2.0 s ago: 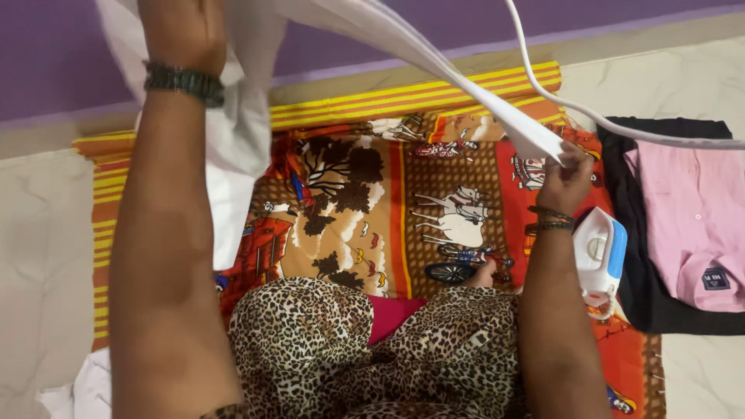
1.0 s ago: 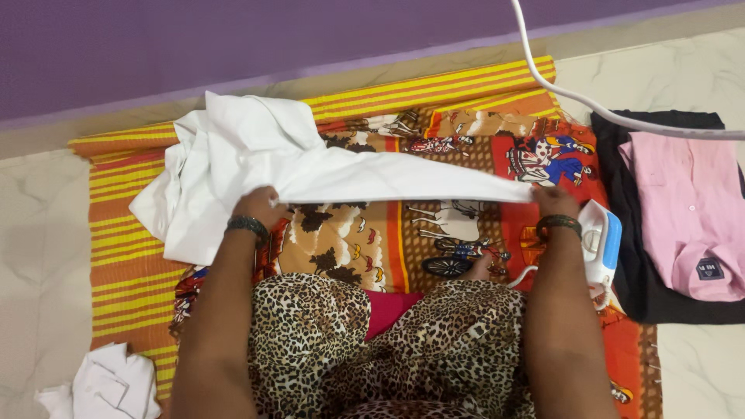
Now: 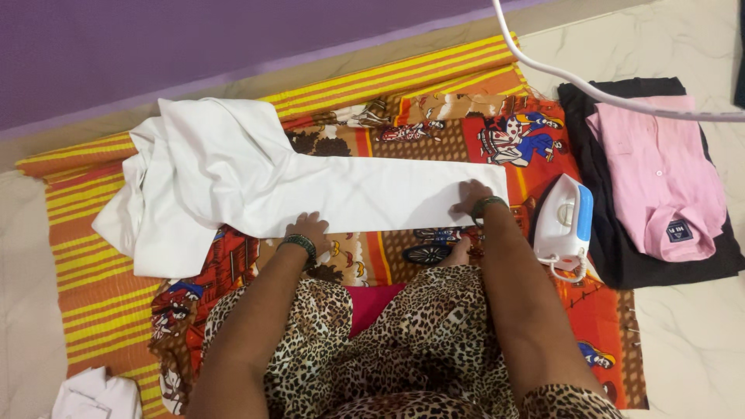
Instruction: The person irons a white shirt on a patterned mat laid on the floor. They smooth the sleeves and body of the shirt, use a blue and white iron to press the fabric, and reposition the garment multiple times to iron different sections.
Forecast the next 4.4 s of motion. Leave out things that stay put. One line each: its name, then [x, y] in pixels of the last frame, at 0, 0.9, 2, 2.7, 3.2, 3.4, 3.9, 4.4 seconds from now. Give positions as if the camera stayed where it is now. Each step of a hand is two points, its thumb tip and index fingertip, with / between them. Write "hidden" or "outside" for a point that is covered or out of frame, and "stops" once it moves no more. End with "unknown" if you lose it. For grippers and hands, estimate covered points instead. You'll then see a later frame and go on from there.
blue and white iron: [563, 220] [572, 214] [514, 179] [498, 186] [495, 190] [484, 193] [443, 196] [437, 193]
right hand: [449, 211]/[460, 180] [556, 207]/[595, 199] [521, 187]/[544, 170] [504, 188]/[522, 177] [501, 195]/[518, 177] [491, 198]/[504, 178] [458, 203]/[461, 176] [459, 200]/[463, 183]

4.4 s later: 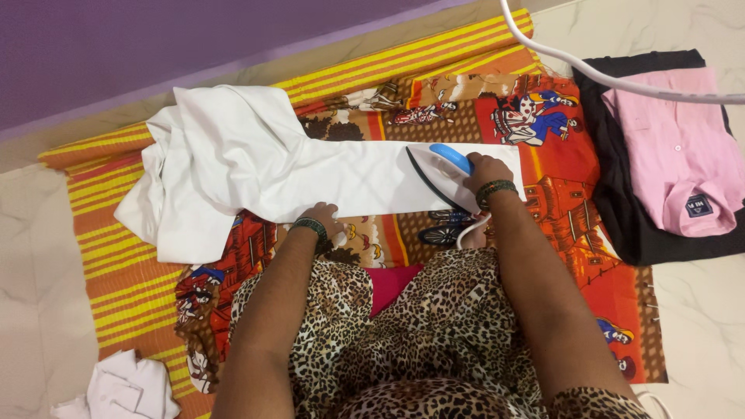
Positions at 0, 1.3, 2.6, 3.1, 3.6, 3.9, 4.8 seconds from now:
blue and white iron: [443, 173] [383, 186] [381, 183] [379, 182] [376, 178] [353, 192] [343, 176]
left hand: [345, 227]/[335, 209] [331, 183]/[326, 161] [309, 140]/[306, 140] [310, 143]/[315, 126] [292, 228]/[277, 213] [283, 226]/[267, 214] [283, 230]/[265, 221]
right hand: [465, 181]/[469, 165] [402, 189]/[399, 165] [402, 189]/[399, 163] [402, 188]/[399, 163] [394, 184]/[395, 159] [372, 194]/[367, 171] [357, 181]/[360, 156]

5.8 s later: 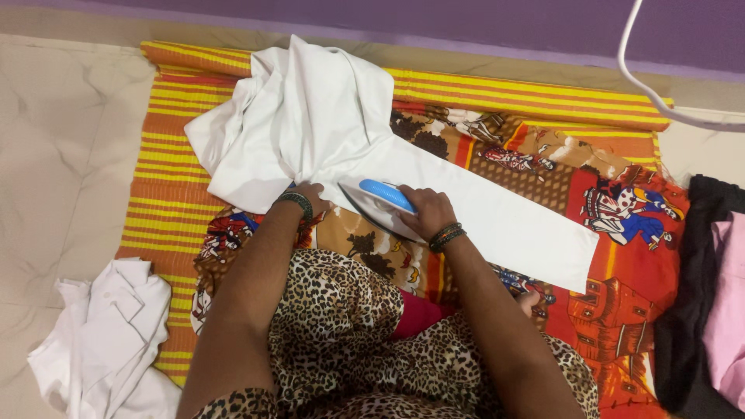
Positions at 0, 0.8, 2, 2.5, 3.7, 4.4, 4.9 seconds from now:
blue and white iron: [381, 206] [376, 210] [375, 215] [384, 203] [429, 180] [456, 195] [438, 204]
left hand: [331, 207]/[320, 191] [325, 205]/[319, 190] [323, 205]/[317, 188] [324, 204]/[318, 189] [322, 205]/[317, 190] [330, 209]/[323, 196] [406, 227]/[404, 202]
right hand: [400, 213]/[400, 190] [397, 217]/[395, 191] [395, 225]/[390, 198] [403, 212]/[402, 186] [436, 192]/[453, 171] [460, 207]/[477, 192] [441, 214]/[463, 199]

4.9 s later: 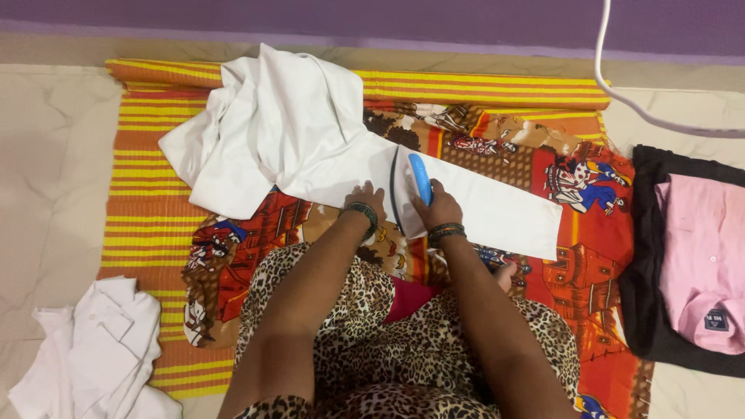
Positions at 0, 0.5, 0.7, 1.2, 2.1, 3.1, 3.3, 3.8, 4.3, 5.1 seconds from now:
blue and white iron: [411, 189] [414, 187] [419, 188] [458, 191] [534, 211] [503, 199] [480, 198] [515, 203] [562, 214] [473, 206]
left hand: [383, 214]/[379, 191] [366, 218]/[362, 193] [365, 218]/[362, 194] [366, 215]/[363, 191] [364, 217]/[360, 195] stops
right hand: [414, 198]/[433, 182] [418, 196]/[427, 181] [421, 195]/[433, 180] [459, 197]/[472, 184] [529, 220]/[549, 214] [503, 213]/[515, 191] [481, 211]/[491, 187] [516, 216]/[529, 200] [559, 222]/[577, 219] [483, 215]/[481, 192]

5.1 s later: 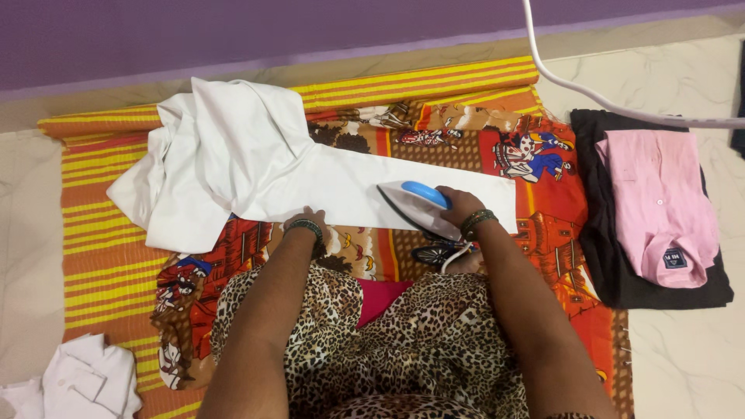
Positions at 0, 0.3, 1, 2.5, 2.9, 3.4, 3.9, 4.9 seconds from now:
white long-sleeved shirt: [253, 169] [253, 169] [253, 169] [262, 162] [278, 189] [417, 198] [474, 185] [405, 209]
blue and white iron: [420, 207] [443, 203] [546, 221] [583, 270] stops
left hand: [326, 234]/[319, 212] [326, 235]/[318, 214] [329, 235]/[319, 219] [346, 193]/[342, 176] [395, 240]/[394, 209] [334, 193]/[333, 189] [387, 202]/[381, 180] [313, 191]/[294, 168]
right hand: [441, 212]/[436, 190] [463, 211]/[461, 189] [548, 220]/[575, 226] [393, 229]/[400, 190] [412, 199]/[404, 193] [624, 207]/[605, 181] [615, 193]/[599, 168] [409, 239]/[397, 205]

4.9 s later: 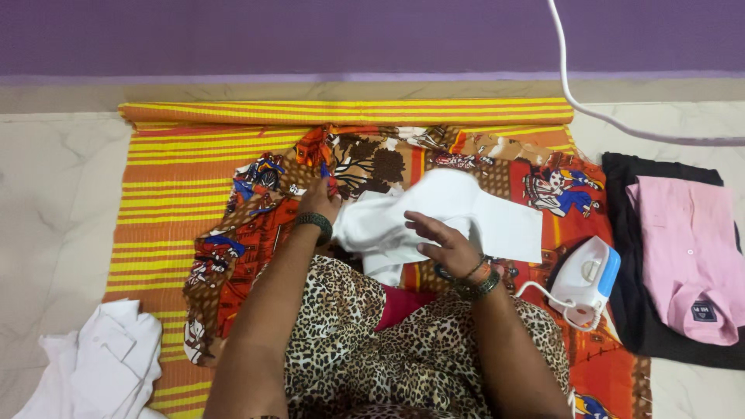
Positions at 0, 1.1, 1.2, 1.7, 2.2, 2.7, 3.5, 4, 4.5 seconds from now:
white long-sleeved shirt: [425, 219] [354, 174] [339, 176] [311, 186] [338, 194] [366, 201] [363, 199] [361, 199] [380, 180]
left hand: [340, 196]/[325, 174] [291, 119]/[274, 119] [271, 126]/[236, 128] [362, 215]/[337, 195] [402, 240]/[408, 222] [346, 235]/[336, 217] [354, 224]/[353, 224] [325, 210]/[325, 205] [278, 151]/[272, 139]
right hand: [426, 248]/[418, 215] [474, 223]/[476, 211] [458, 228]/[459, 216] [416, 252]/[415, 237] [421, 246]/[425, 213] [512, 229]/[512, 203] [478, 226]/[488, 216] [469, 252]/[484, 235] [530, 206]/[534, 196]

